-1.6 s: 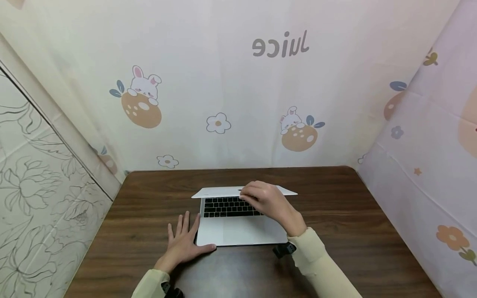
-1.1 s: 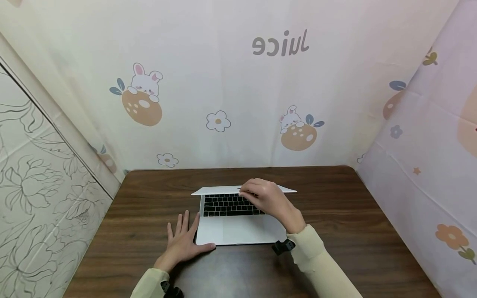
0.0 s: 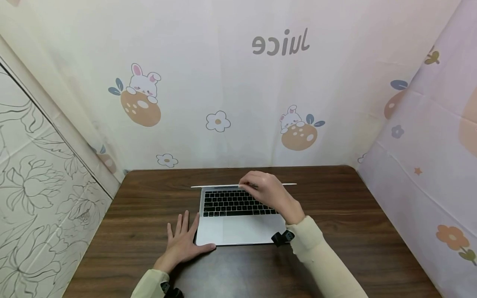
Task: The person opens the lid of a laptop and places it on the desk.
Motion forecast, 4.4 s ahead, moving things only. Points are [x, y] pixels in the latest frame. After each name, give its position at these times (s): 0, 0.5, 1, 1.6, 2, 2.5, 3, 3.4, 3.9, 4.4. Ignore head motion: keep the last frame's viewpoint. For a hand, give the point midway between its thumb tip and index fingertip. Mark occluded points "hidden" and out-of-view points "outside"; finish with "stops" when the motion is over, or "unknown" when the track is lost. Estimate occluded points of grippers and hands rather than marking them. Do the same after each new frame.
right hand: [247, 188] [247, 184] [246, 181] [246, 179] [246, 177] [246, 174] [245, 171] [245, 169] [245, 166] [245, 163]

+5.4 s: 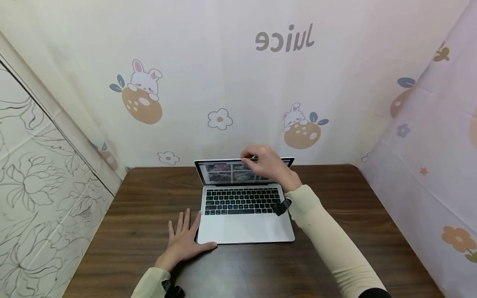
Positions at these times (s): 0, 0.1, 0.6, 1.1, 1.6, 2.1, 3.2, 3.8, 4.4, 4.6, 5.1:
right hand: [248, 160] [249, 160] [248, 157] [248, 153] [247, 148] [247, 146] [247, 143] [247, 140] stops

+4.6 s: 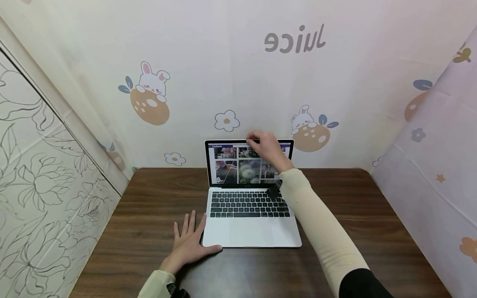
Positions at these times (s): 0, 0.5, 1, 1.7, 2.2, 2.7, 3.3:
right hand: [253, 141] [253, 140] [253, 140] [253, 139] [253, 139] [254, 143] [263, 154]

